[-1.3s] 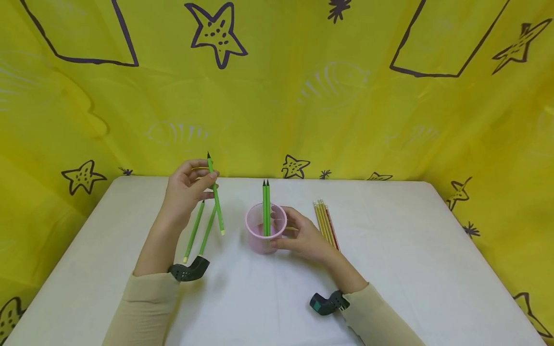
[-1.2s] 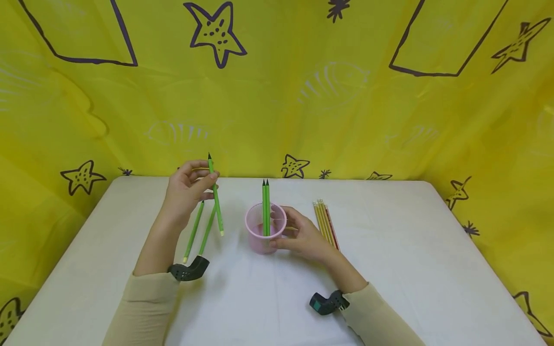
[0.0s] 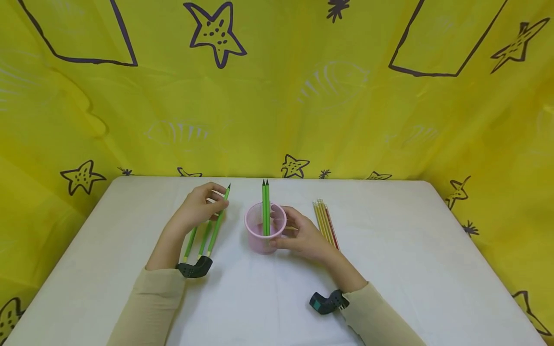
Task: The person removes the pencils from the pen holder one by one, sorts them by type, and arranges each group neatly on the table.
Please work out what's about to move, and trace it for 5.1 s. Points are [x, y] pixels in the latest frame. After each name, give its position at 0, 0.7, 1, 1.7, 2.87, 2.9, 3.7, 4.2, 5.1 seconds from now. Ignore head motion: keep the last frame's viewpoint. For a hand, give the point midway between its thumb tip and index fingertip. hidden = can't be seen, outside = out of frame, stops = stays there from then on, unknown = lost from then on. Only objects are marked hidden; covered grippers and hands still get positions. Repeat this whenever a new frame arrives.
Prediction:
green pencil: [219, 220] [217, 224] [216, 224] [212, 225] [220, 232] stops
green pencil: [264, 207] [264, 207] [264, 207] [264, 207] [264, 207] [264, 207] [264, 207] [264, 207] [241, 197]
left hand: [231, 198] [228, 202] [225, 204] [219, 204] [237, 183] [237, 182] [253, 183] [264, 192] [237, 177]

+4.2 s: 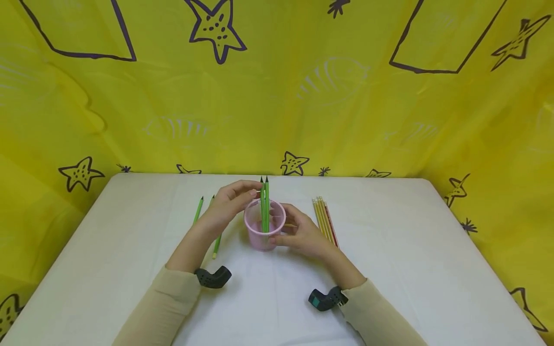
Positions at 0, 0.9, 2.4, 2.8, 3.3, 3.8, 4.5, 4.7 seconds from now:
green pencil: [263, 205] [240, 194] [228, 185] [220, 183] [214, 178] [216, 183] [220, 189] [223, 195]
left hand: [264, 189] [237, 174] [219, 159] [215, 158] [209, 158] [212, 161] [221, 168] [224, 172]

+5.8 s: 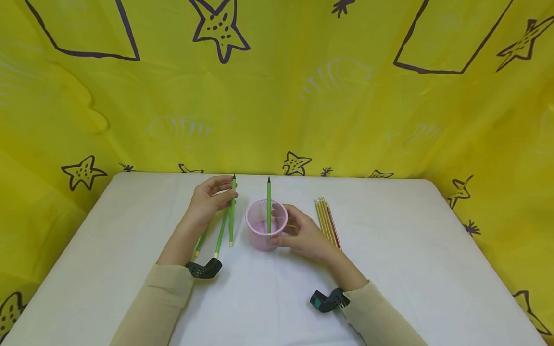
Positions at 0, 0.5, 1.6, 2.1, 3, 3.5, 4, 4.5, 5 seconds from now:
green pencil: [232, 210] [234, 216] [240, 224] [244, 228] stops
green pencil: [269, 205] [269, 205] [269, 205] [269, 205] [269, 205] [269, 204] [266, 203] [261, 198] [257, 192]
left hand: [237, 186] [241, 191] [240, 199] [248, 186] [274, 200] [276, 204] [272, 199] [267, 192] [263, 186]

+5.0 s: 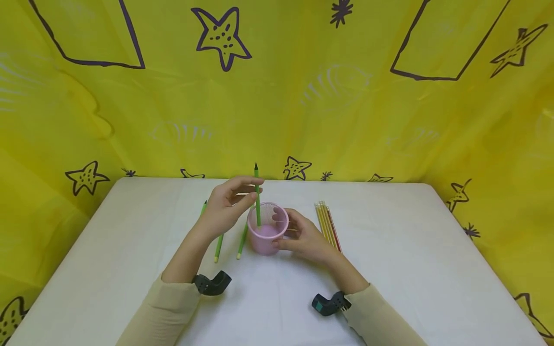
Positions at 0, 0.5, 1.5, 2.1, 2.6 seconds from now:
green pencil: [258, 195] [250, 190] [225, 185] [230, 205] [235, 220]
left hand: [264, 189] [257, 183] [228, 172] [238, 187] [245, 203]

